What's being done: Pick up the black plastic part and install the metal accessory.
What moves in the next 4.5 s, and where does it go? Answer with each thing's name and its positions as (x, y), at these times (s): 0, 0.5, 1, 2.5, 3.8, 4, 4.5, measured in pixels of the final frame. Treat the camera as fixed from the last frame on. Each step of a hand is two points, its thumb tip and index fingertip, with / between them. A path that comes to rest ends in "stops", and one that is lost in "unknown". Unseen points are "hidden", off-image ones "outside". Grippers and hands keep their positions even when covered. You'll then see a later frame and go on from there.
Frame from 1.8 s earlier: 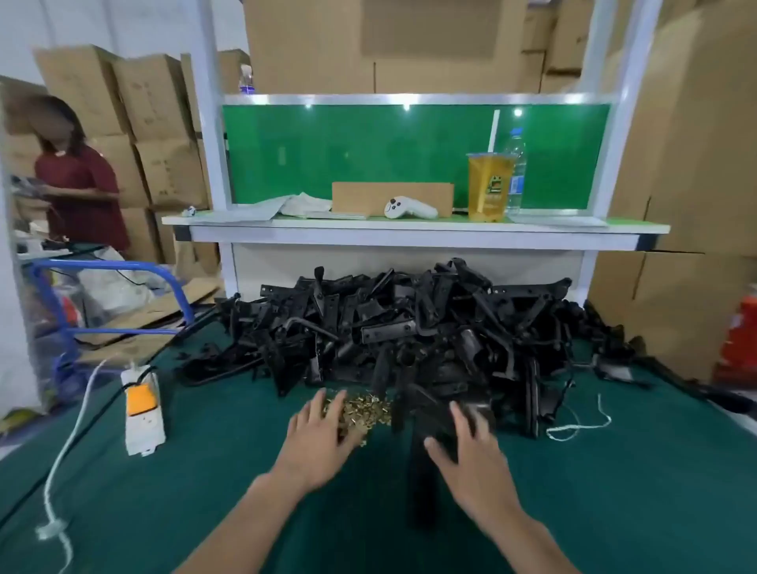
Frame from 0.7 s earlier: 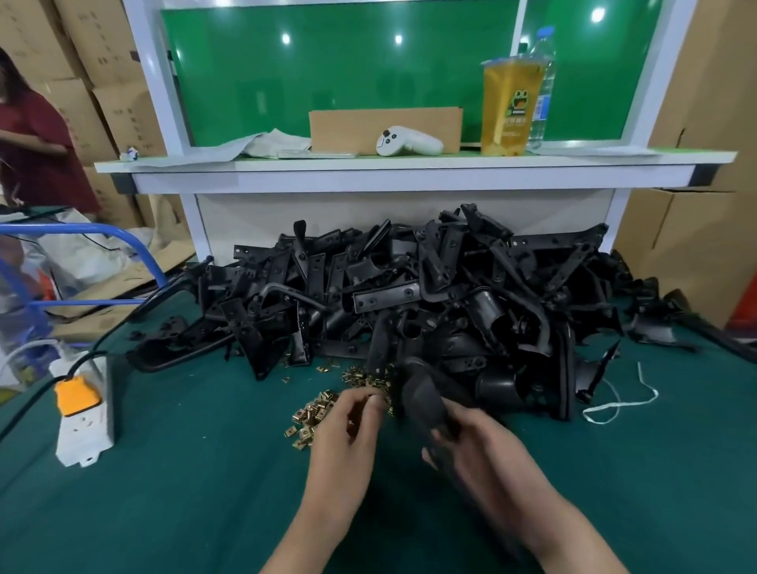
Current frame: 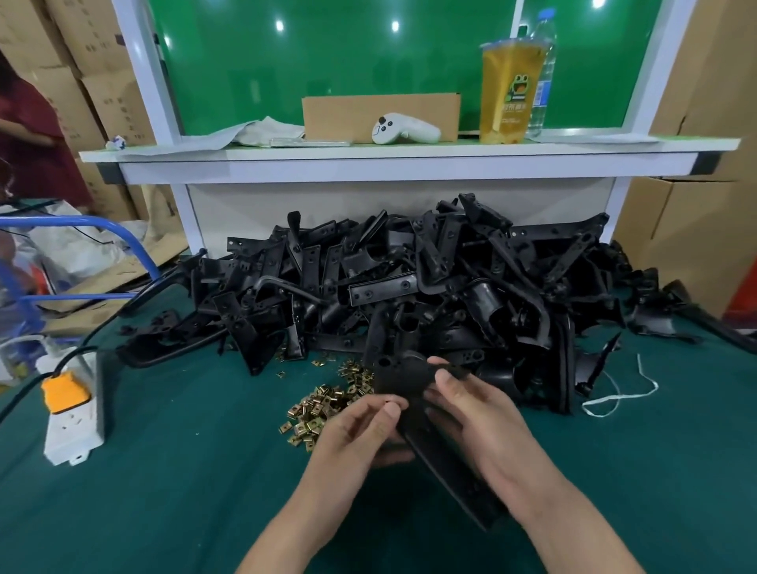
black plastic bracket: (428, 436) (421, 415) (423, 427) (427, 450) (440, 439) (440, 437) (444, 434)
small brass clip: hidden (390, 411) (406, 419) (423, 436) (436, 421) (438, 418) (444, 415)
small brass clip: hidden hidden hidden hidden (371, 402) (419, 432) (430, 443)
left hand: (397, 401)/(409, 404) (382, 408)/(406, 413) (398, 423)/(410, 412) (416, 436)/(424, 419) (371, 411)/(374, 399) (411, 430)/(427, 417) (426, 446)/(431, 446)
right hand: (434, 379)/(421, 362) (430, 393)/(416, 362) (434, 399)/(415, 370) (438, 405)/(410, 385) (456, 390)/(428, 377) (455, 386)/(430, 375) (466, 385)/(439, 369)

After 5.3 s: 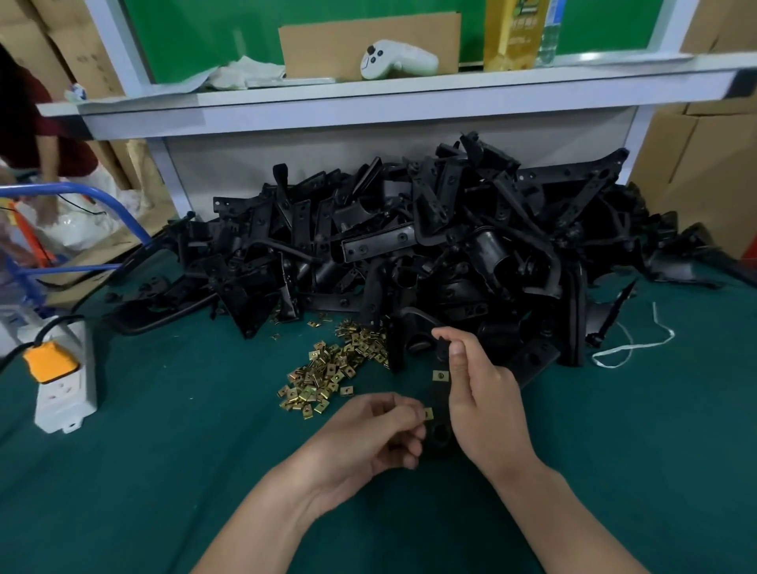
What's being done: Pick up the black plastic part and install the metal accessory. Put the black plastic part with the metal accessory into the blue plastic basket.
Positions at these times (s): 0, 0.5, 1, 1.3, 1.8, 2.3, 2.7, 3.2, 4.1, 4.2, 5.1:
black plastic bracket: (441, 395) (438, 400) (440, 403) (445, 397) (446, 396) (438, 377) (426, 417) (520, 407) hidden hidden hidden
small brass clip: (440, 376) (437, 381) (437, 383) (444, 377) (443, 376) (441, 353) (427, 361) (514, 352) hidden hidden hidden
small brass clip: (427, 414) (426, 420) (437, 423) (443, 418) (443, 417) (411, 372) (389, 360) (464, 359) hidden hidden hidden
left hand: (425, 417)/(429, 418) (422, 425)/(423, 427) (437, 424)/(438, 428) (432, 421)/(445, 421) (434, 410)/(443, 421) (399, 374)/(415, 374) (400, 371)/(396, 351) (479, 378)/(467, 348) outside outside outside
right hand: (462, 344)/(435, 327) (453, 347)/(426, 332) (457, 346)/(432, 330) (467, 339)/(440, 323) (466, 341)/(440, 325) (472, 338)/(455, 321) (413, 375)/(415, 348) (491, 372)/(496, 345) outside outside outside

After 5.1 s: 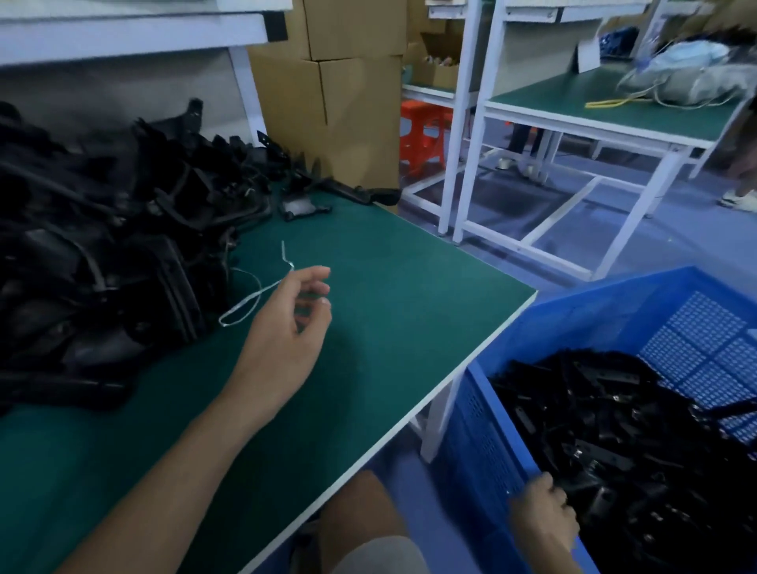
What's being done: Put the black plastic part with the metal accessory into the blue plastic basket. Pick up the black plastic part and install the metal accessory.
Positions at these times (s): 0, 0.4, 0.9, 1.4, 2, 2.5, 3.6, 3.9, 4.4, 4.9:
left hand: (324, 300)/(332, 273) (6, 366)/(3, 324) outside outside outside outside outside outside outside outside
right hand: (529, 491)/(547, 481) (168, 444)/(103, 430) outside outside outside outside outside outside outside outside

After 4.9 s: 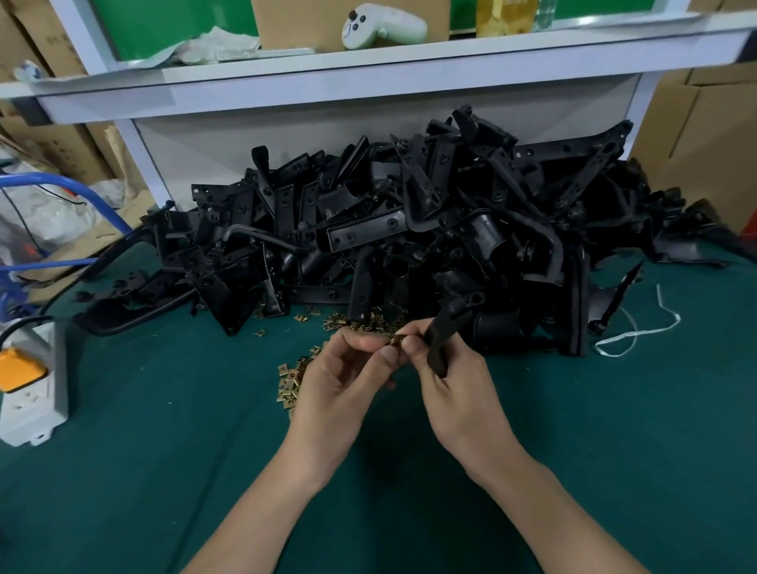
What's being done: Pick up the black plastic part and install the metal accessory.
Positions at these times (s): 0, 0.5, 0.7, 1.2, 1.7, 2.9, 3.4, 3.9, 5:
black plastic bracket: (445, 334) (445, 325) (442, 327) (439, 337) (435, 342) (399, 375) (395, 379) stops
small brass clip: (395, 340) (386, 337) (385, 343) (385, 346) hidden hidden hidden (387, 348) (384, 356)
left hand: (395, 348)/(385, 352) (385, 345)/(387, 338) (386, 344)/(386, 343) (375, 337)/(375, 343) (376, 349)/(378, 340) (374, 351)/(389, 364) (372, 352)/(393, 348) (381, 349)/(394, 341) (375, 350)/(388, 340)
right hand: (405, 344)/(394, 336) (395, 338)/(389, 332) (395, 344)/(387, 335) (393, 350)/(385, 341) (393, 343)/(377, 338) (389, 410)/(400, 377) (388, 413)/(395, 385) (388, 413)/(391, 383) (389, 411)/(389, 379)

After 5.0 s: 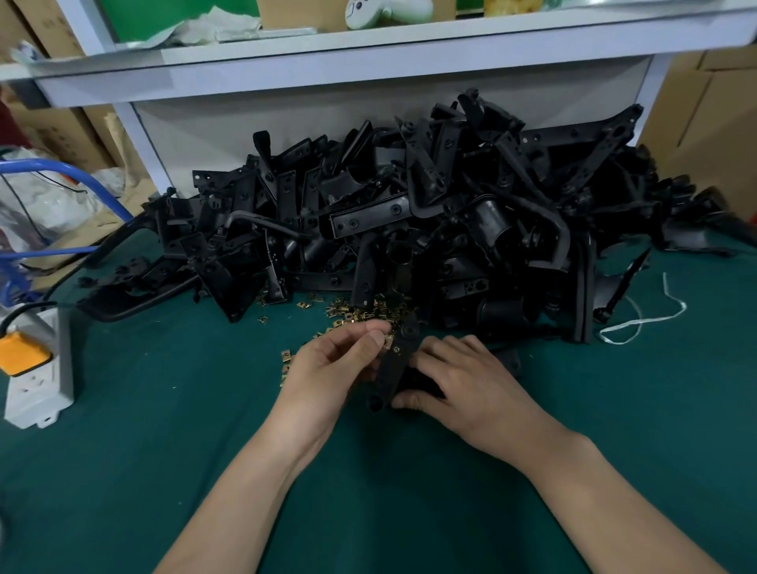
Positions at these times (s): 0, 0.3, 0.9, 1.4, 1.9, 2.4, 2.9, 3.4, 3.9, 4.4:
black plastic bracket: (396, 367) (397, 367) (395, 367) (398, 359) (385, 357) (390, 356) (422, 335) (426, 336) (422, 339) (420, 338)
small brass clip: (388, 341) (389, 341) (389, 341) (382, 334) (382, 336) (397, 341) (424, 316) (430, 318) (423, 321) (422, 319)
left hand: (379, 335)/(392, 326) (382, 334)/(391, 324) (382, 335)/(389, 326) (401, 339)/(389, 314) (405, 344)/(386, 320) (404, 342)/(399, 319) (346, 352)/(335, 336) (341, 343)/(341, 346) (354, 327)/(371, 316) (359, 328)/(367, 313)
right hand: (392, 396)/(392, 365) (394, 397)/(390, 368) (392, 394)/(390, 376) (385, 387)/(393, 363) (394, 382)/(407, 375) (395, 382)/(406, 364) (413, 359)/(426, 328) (416, 362)/(424, 334) (412, 367)/(421, 336) (414, 366)/(418, 338)

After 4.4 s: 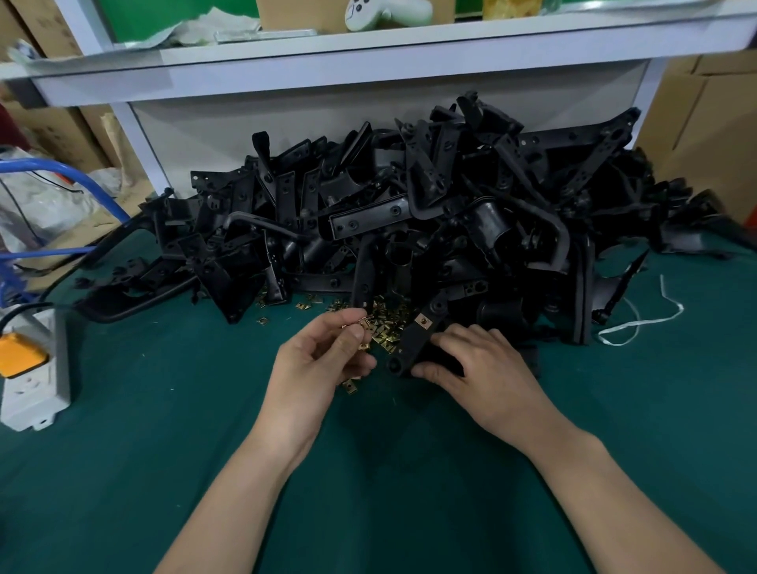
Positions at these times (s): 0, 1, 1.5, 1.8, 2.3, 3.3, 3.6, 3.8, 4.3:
black plastic bracket: (420, 340) (416, 344) (415, 345) (414, 346) (414, 340) (412, 341) (417, 334) (523, 327) outside
small brass clip: (422, 321) (420, 325) (419, 326) (418, 328) (417, 321) (416, 324) (422, 315) (535, 296) hidden
small brass clip: (363, 324) (391, 344) (390, 349) (392, 353) (390, 343) (397, 354) (398, 342) (496, 320) outside
left hand: (359, 329)/(368, 315) (382, 343)/(388, 332) (378, 344)/(386, 337) (381, 346)/(389, 342) (408, 359)/(389, 317) (408, 361)/(400, 357) (415, 353)/(405, 326) (528, 338)/(517, 313) outside
right hand: (414, 368)/(418, 339) (413, 368)/(413, 342) (413, 369)/(413, 340) (411, 372)/(415, 344) (411, 364)/(416, 333) (412, 363)/(414, 333) (415, 362)/(423, 329) (503, 363)/(526, 331) unknown

